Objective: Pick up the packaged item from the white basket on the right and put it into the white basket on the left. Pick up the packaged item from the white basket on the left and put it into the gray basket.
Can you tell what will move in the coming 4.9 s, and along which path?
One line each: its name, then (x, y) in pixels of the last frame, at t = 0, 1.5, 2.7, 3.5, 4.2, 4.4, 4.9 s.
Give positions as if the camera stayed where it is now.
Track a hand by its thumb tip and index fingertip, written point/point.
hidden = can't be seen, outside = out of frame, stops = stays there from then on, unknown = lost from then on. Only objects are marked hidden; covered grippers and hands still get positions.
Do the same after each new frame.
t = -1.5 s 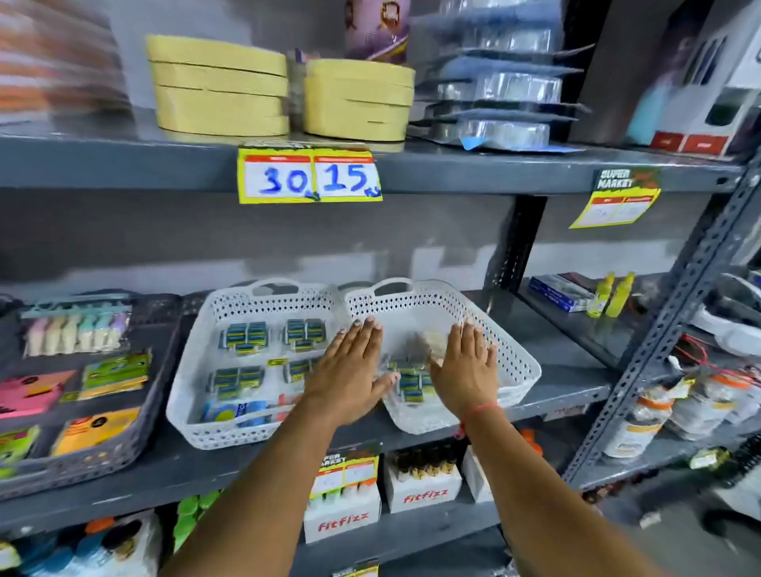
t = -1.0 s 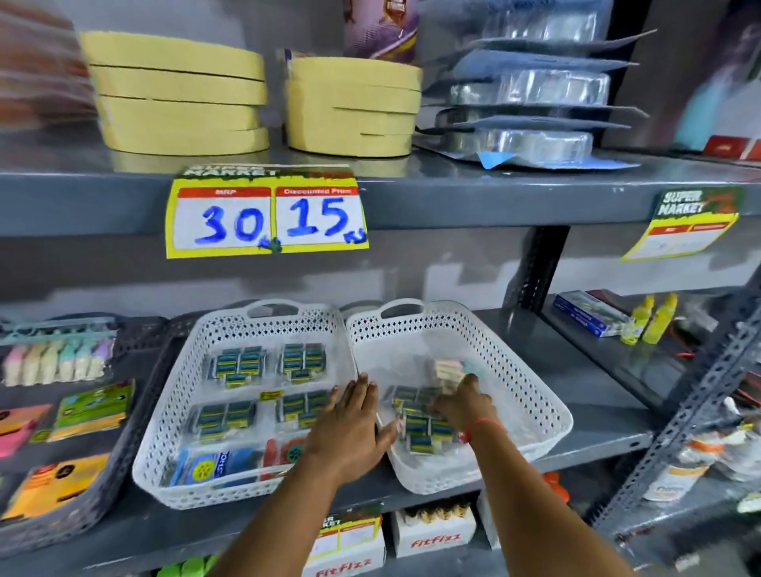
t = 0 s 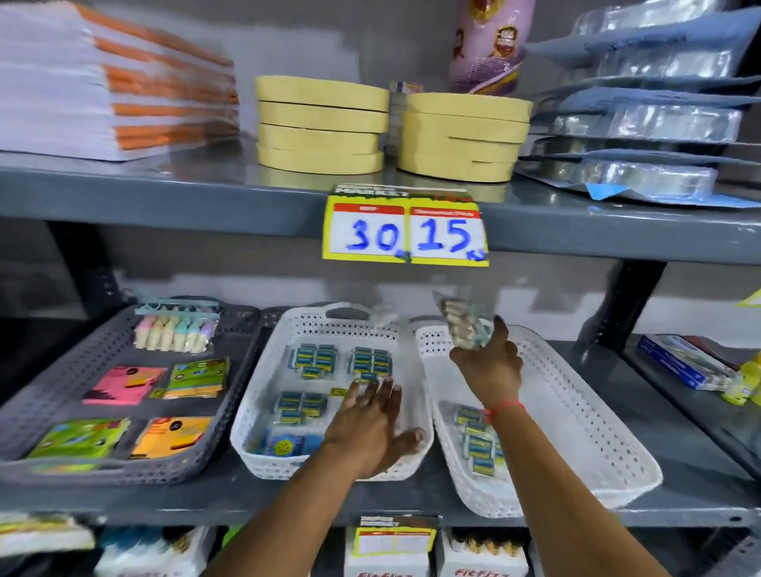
clear pouch of pastel highlighters: (464, 324) (150, 334) (163, 339) stops
clear pack of blue-green batteries: (472, 421) hidden (469, 423) (404, 342) (362, 363) (369, 365) (369, 365)
left hand: (419, 429)/(398, 380) (69, 392)/(32, 365) (399, 446)/(380, 391) (301, 466)/(292, 378) (323, 467)/(305, 372) (391, 466)/(378, 378) (450, 492)/(439, 396)
right hand: (456, 354)/(499, 322) (180, 347)/(166, 304) (459, 411)/(483, 389) (390, 363)/(423, 339) (339, 386)/(349, 355) (418, 374)/(426, 358) (493, 490)/(484, 432)

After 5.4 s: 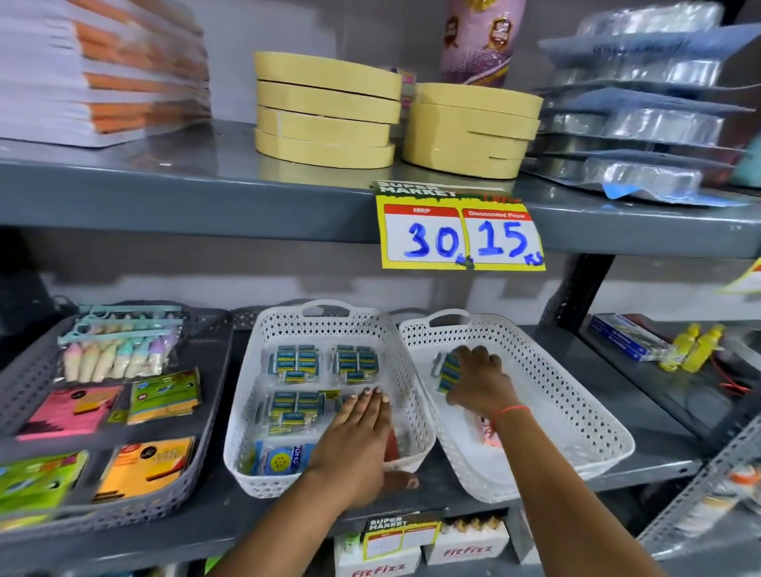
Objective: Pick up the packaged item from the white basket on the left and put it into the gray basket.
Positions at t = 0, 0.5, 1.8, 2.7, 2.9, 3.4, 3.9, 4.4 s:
clear pack of blue-green batteries: (448, 371) (351, 396) (375, 404) stops
striped pink sticky notes pack: (489, 431) (489, 431) (446, 342) (63, 408) (31, 414) (42, 393) (70, 403) (68, 403)
left hand: (414, 466)/(388, 384) (353, 455)/(351, 445) (374, 454)/(358, 381) (119, 518)/(79, 479) (101, 515)/(58, 477) outside/(21, 379) (20, 373)/(74, 381) (124, 366)/(124, 380)
right hand: (451, 399)/(456, 359) (360, 422)/(356, 388) (436, 361)/(471, 338) (87, 411)/(81, 380) (66, 410)/(72, 394) (52, 399)/(74, 389) (48, 407)/(56, 393) (150, 387)/(156, 401)

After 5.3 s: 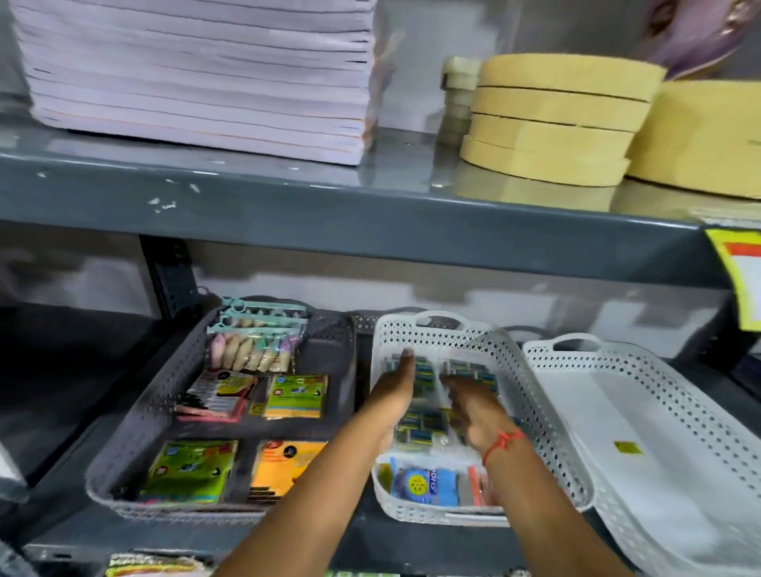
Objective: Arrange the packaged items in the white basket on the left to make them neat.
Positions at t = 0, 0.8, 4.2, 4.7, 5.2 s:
left hand: (410, 345)/(406, 370) (436, 360)/(440, 399) unknown
right hand: (439, 380)/(438, 386) (507, 384)/(499, 394) unknown

